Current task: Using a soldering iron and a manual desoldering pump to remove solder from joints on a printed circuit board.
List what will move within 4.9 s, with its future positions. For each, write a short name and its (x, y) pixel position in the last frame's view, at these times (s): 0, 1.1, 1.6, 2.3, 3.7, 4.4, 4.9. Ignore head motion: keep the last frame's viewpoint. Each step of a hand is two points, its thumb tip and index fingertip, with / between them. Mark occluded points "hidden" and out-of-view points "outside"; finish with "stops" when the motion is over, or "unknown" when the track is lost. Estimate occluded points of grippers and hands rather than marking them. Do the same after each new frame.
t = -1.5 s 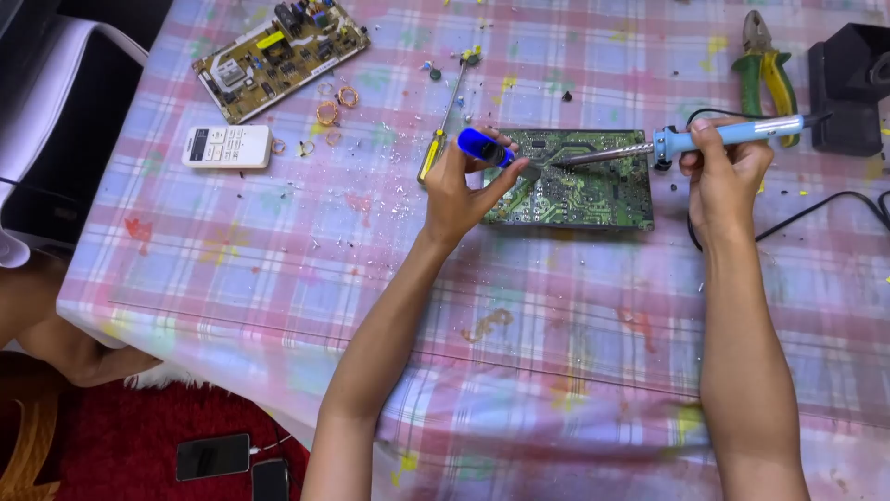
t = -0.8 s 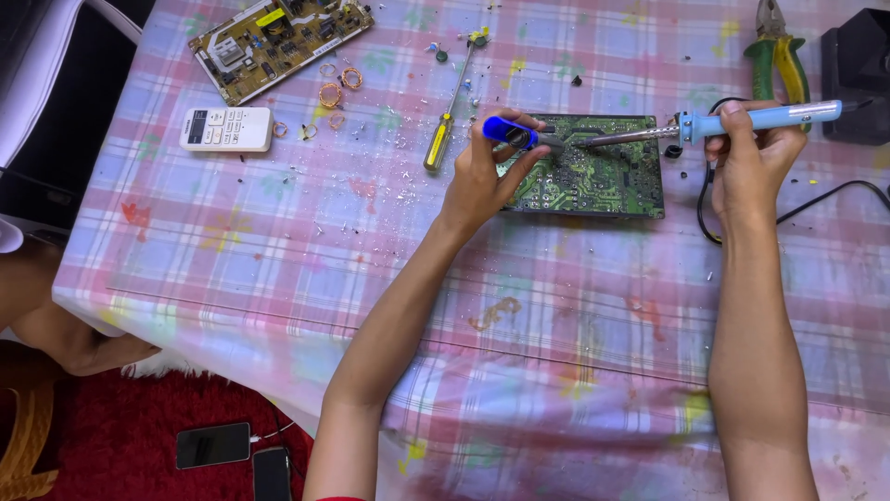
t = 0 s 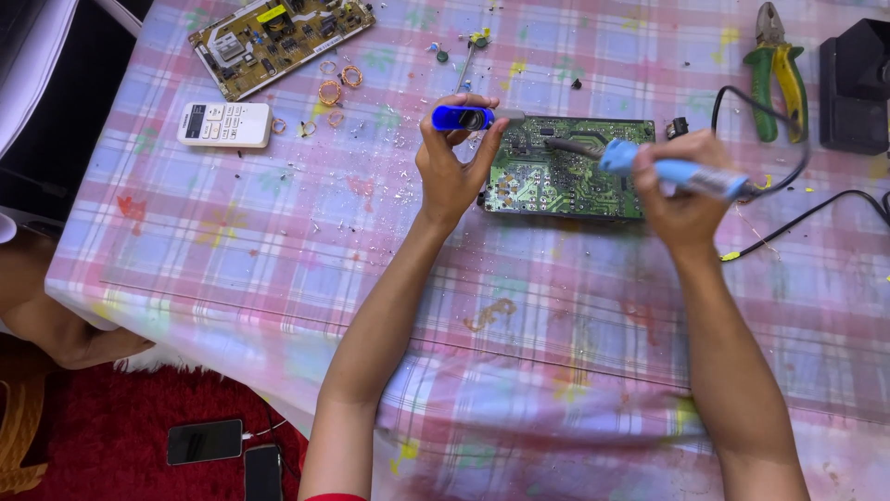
light blue soldering iron: (642, 164) (659, 161) (583, 93) (620, 106) (716, 143) (704, 146) (702, 145)
blue desoldering pump: (476, 118) (444, 105) (437, 104) (423, 99) (454, 113) stops
left hand: (504, 126)/(465, 98) (473, 106)/(426, 86) (463, 104)/(420, 86) (447, 97)/(403, 85) (481, 107)/(436, 89) (487, 112)/(441, 92) (487, 112)/(439, 92)
right hand: (643, 162)/(645, 163) (666, 143)/(670, 156) (558, 90)/(576, 91) (601, 98)/(608, 100) (734, 121)/(730, 133) (723, 121)/(717, 133) (723, 122)/(715, 134)

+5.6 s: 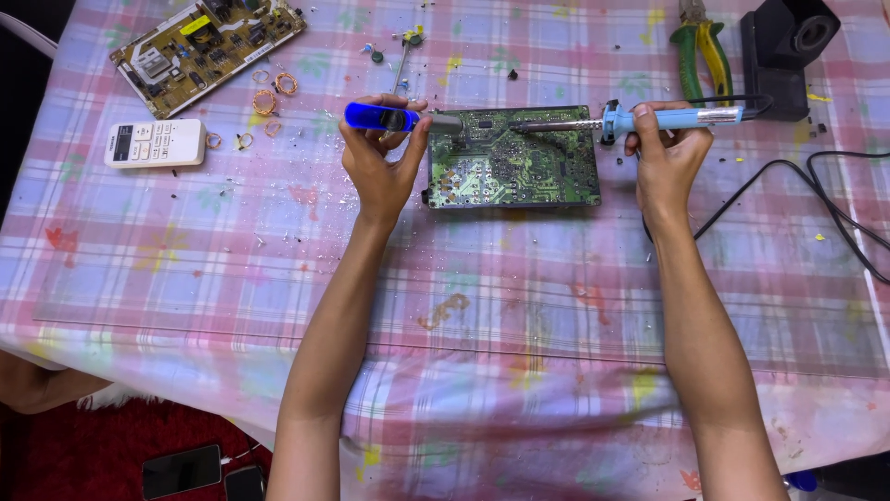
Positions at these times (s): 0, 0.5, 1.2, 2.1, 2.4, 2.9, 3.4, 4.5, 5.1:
light blue soldering iron: (629, 121) (634, 118) (638, 118) (639, 118) (626, 121) (625, 124) (623, 122) (625, 122) (712, 110)
blue desoldering pump: (400, 120) (431, 129) (461, 133) (402, 95) (402, 101) (402, 103) (403, 102) (405, 104) (410, 105)
left hand: (425, 118)/(380, 100) (455, 140)/(412, 116) (475, 149)/(448, 121) (420, 102)/(385, 76) (422, 108)/(385, 86) (423, 110)/(386, 89) (424, 110)/(386, 88) (426, 112)/(389, 91) (431, 114)/(394, 93)
right hand: (637, 103)/(640, 109) (641, 100)/(645, 110) (655, 97)/(654, 107) (652, 99)/(654, 108) (641, 103)/(647, 111) (639, 105)/(641, 113) (635, 104)/(637, 113) (639, 104)/(643, 112) (732, 88)/(729, 99)

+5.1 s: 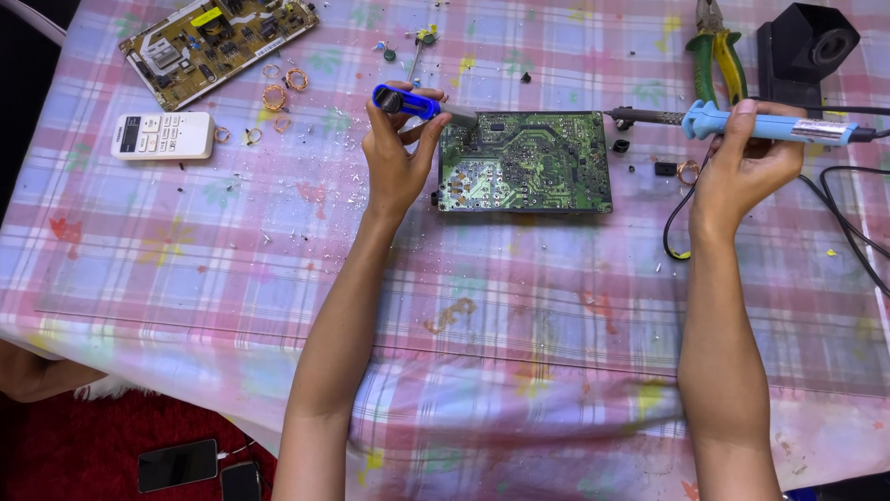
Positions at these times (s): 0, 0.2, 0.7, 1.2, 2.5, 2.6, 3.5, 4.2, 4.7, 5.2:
light blue soldering iron: (730, 122) (723, 124) (710, 127) (703, 129) (586, 169) (592, 168) (636, 151) (641, 143) (620, 53) (581, 37)
right hand: (752, 101)/(748, 112) (744, 103)/(741, 114) (723, 105)/(721, 116) (715, 107)/(717, 122) (580, 167)/(589, 162) (588, 163)/(594, 159) (638, 139)/(640, 142) (650, 126)/(656, 132) (615, 32)/(620, 38) (573, 11)/(599, 18)

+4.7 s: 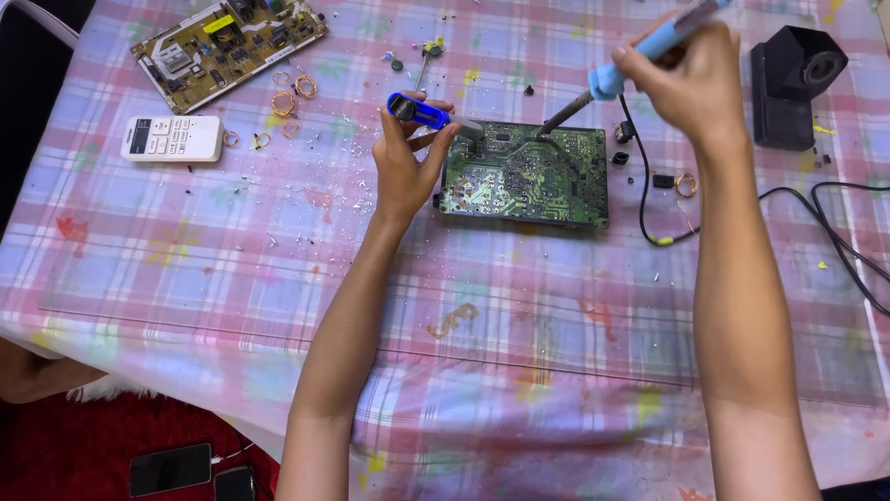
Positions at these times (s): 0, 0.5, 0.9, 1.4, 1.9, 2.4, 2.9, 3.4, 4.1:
light blue soldering iron: (623, 70) (585, 54) (577, 58) (582, 63) (570, 59) (573, 54) (573, 55) (571, 56) (589, 62)
blue desoldering pump: (434, 117) (434, 115) (436, 119) (435, 119) (376, 120) (411, 143) (419, 128) (389, 125) (428, 113)
left hand: (455, 128)/(423, 104) (456, 131)/(425, 103) (460, 134)/(427, 105) (459, 132)/(427, 109) (396, 114)/(382, 102) (439, 143)/(422, 156) (420, 132)/(397, 140) (424, 124)/(399, 102) (456, 125)/(428, 89)
right hand: (618, 50)/(623, 56) (578, 28)/(602, 36) (576, 40)/(580, 41) (579, 47)/(587, 45) (566, 39)/(590, 58) (565, 36)/(587, 44) (567, 36)/(584, 49) (564, 35)/(592, 45) (588, 44)/(601, 44)

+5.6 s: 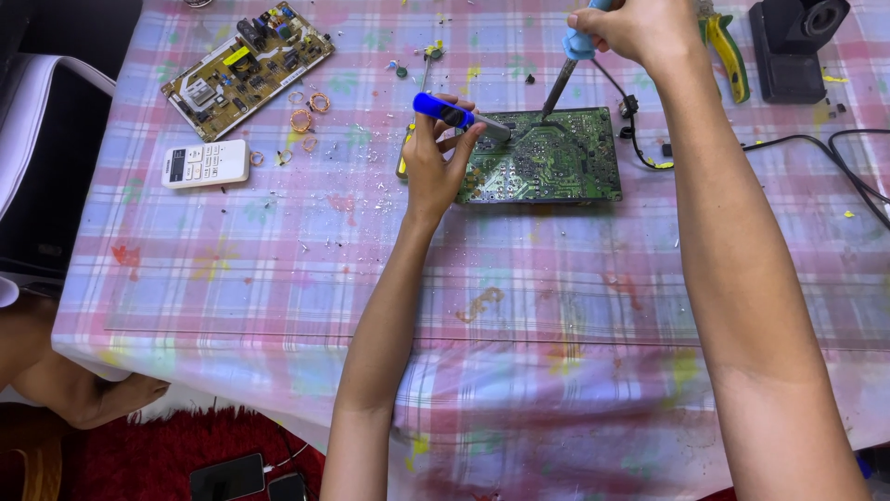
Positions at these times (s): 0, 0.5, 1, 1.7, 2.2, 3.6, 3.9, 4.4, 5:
light blue soldering iron: (578, 45) (580, 44) (608, 48) (692, 95) (698, 93) (660, 107) (655, 107) (614, 46) (584, 48)
blue desoldering pump: (459, 116) (459, 116) (459, 116) (498, 122) (545, 75) (443, 105) stops
left hand: (482, 127)/(454, 103) (484, 128)/(456, 101) (483, 127)/(457, 102) (511, 135)/(495, 112) (556, 98)/(547, 50) (464, 113)/(443, 95) stops
right hand: (573, 20)/(595, 35) (574, 18)/(596, 37) (607, 21)/(638, 30) (704, 76)/(707, 89) (709, 75)/(715, 84) (671, 86)/(677, 98) (664, 86)/(672, 97) (598, 36)/(610, 34) (577, 32)/(596, 28)

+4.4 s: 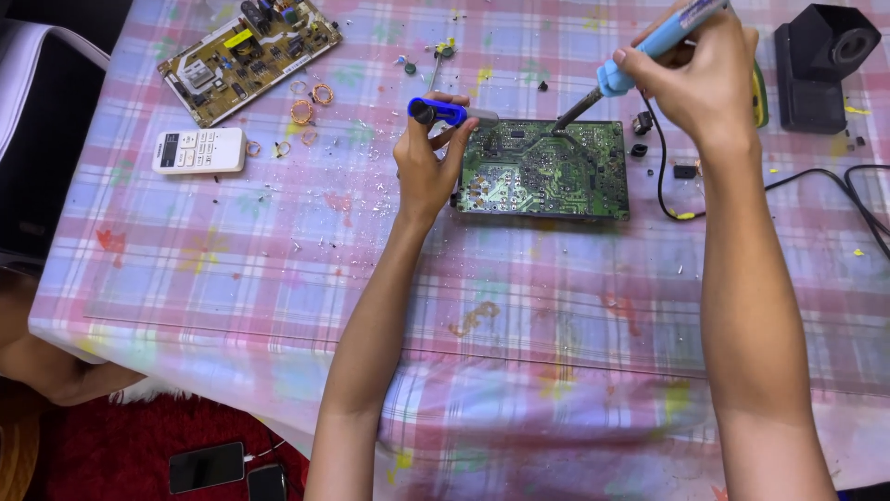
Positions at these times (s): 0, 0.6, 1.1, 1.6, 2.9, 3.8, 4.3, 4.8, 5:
light blue soldering iron: (637, 64) (604, 62) (598, 64) (599, 65) (584, 62) (600, 63) (604, 62) (589, 67) (588, 66)
blue desoldering pump: (449, 113) (448, 112) (445, 113) (422, 110) (414, 116) (417, 116) (421, 120) (437, 129) (448, 120)
left hand: (472, 123)/(452, 99) (473, 122)/(449, 101) (469, 121)/(446, 100) (453, 113)/(429, 101) (411, 111)/(433, 101) (416, 118)/(399, 129) (446, 119)/(430, 85) (458, 119)/(445, 118) (484, 125)/(460, 112)
right hand: (621, 52)/(634, 51) (599, 45)/(619, 43) (593, 48)/(604, 52) (599, 46)/(620, 61) (576, 46)/(603, 61) (600, 41)/(618, 58) (605, 40)/(627, 48) (580, 55)/(589, 49) (582, 54)/(597, 41)

